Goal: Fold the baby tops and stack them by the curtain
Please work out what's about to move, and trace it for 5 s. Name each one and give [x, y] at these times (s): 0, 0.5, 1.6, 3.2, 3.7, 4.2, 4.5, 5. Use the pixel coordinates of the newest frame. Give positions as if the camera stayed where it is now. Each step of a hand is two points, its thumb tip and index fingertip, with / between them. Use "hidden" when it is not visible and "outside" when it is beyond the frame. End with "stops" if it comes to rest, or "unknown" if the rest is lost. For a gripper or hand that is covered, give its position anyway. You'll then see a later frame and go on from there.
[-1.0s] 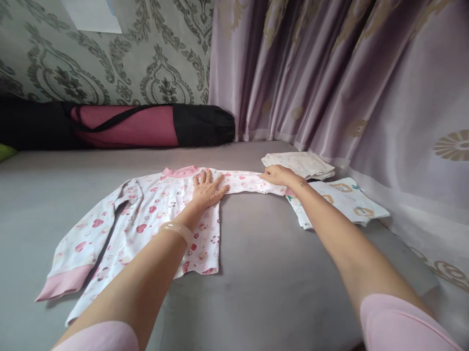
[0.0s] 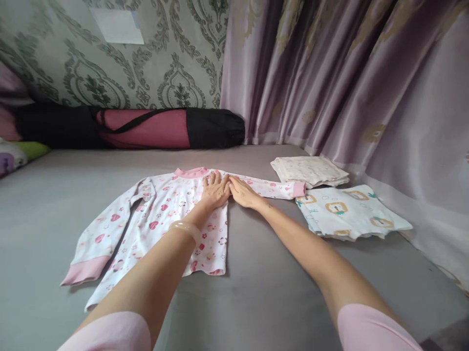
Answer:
white baby top with pink hearts and cuffs: [183, 216] [183, 214] [182, 215] [189, 213] [190, 214] [195, 213] stops
left hand: [229, 185]/[227, 175] [230, 180]/[225, 177] [118, 244]/[113, 237] outside/[29, 199] outside [41, 173]/[33, 177] [51, 183]/[35, 187] [47, 175]/[33, 179]
right hand: [232, 183]/[228, 178] [238, 186]/[240, 177] unknown

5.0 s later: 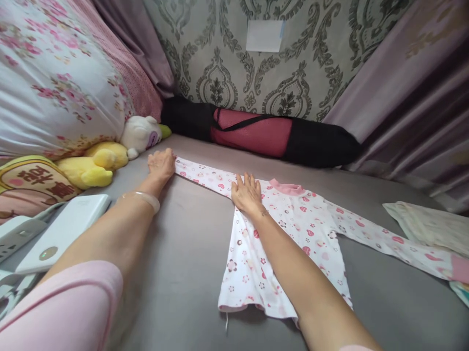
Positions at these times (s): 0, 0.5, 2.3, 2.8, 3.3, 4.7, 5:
white baby top with pink hearts and cuffs: [284, 236] [285, 234] [269, 229] [269, 229] [272, 231] [274, 238] [279, 245]
left hand: [175, 158]/[170, 159] [184, 157]/[182, 154] [186, 163]/[163, 156] [237, 268]/[209, 276] [245, 302]/[215, 301] unknown
right hand: [234, 183]/[238, 175] [234, 184]/[236, 175] [228, 184]/[236, 176] [289, 193]/[285, 200] outside/[354, 332] [381, 348]/[350, 327] [372, 341]/[367, 320]

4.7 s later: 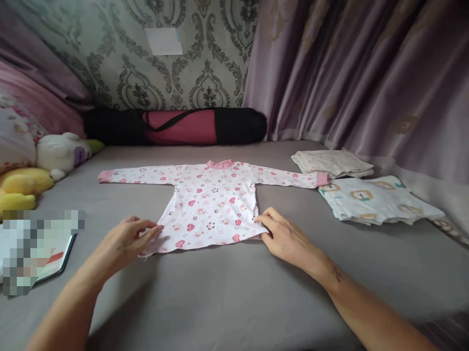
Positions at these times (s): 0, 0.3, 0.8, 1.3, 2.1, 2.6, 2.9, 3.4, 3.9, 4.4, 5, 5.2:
right hand: [268, 231]/[255, 229] [261, 228]/[259, 218] [265, 187]/[255, 185] [260, 178]/[258, 182] [263, 180]/[258, 183] [237, 191]/[238, 179] [238, 189]/[239, 178] [230, 221]/[225, 204] [241, 256]/[235, 246] [178, 185]/[177, 187] [175, 191]/[176, 181] [174, 192]/[176, 180]

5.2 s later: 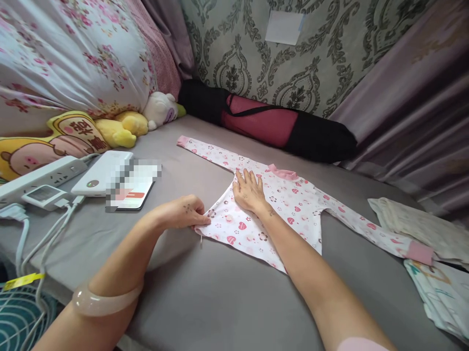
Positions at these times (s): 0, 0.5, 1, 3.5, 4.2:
white baby top with pink hearts and cuffs: [273, 212] [269, 211] [270, 211] [258, 208] [261, 210]
left hand: [211, 223]/[198, 227] [212, 233]/[194, 234] [217, 235]/[193, 235] [315, 192]/[318, 194] [328, 208]/[321, 193]
right hand: [235, 183]/[237, 171] [233, 204]/[237, 185] [263, 275]/[249, 244] unknown

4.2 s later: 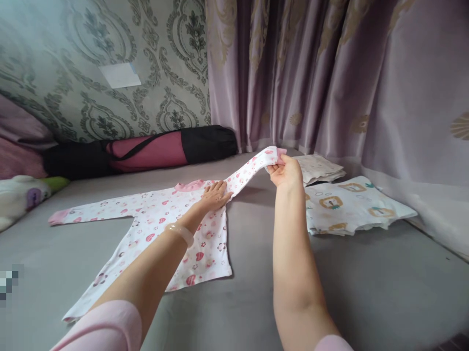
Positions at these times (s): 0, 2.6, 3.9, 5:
left hand: [231, 193]/[227, 183] [177, 195]/[173, 197] [161, 200]/[165, 191] [149, 201]/[147, 192]
right hand: [277, 154]/[279, 151] [232, 159]/[222, 162] [196, 199]/[199, 192] [221, 190]/[227, 183]

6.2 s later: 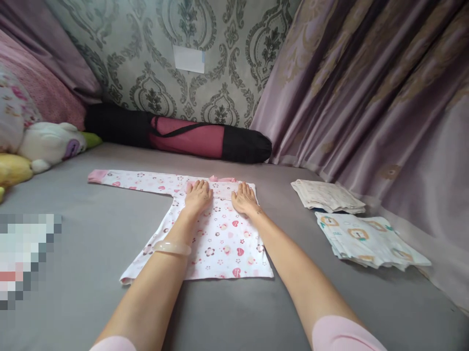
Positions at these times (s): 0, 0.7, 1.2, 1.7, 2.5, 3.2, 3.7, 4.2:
left hand: [210, 190]/[209, 184] [209, 191]/[206, 185] [209, 191]/[206, 187] [187, 193]/[183, 183] [143, 192]/[140, 187] [121, 181]/[108, 183] unknown
right hand: [233, 192]/[240, 184] [232, 198]/[235, 185] [235, 273]/[226, 243] outside [176, 191]/[185, 182] [175, 190]/[184, 181] stops

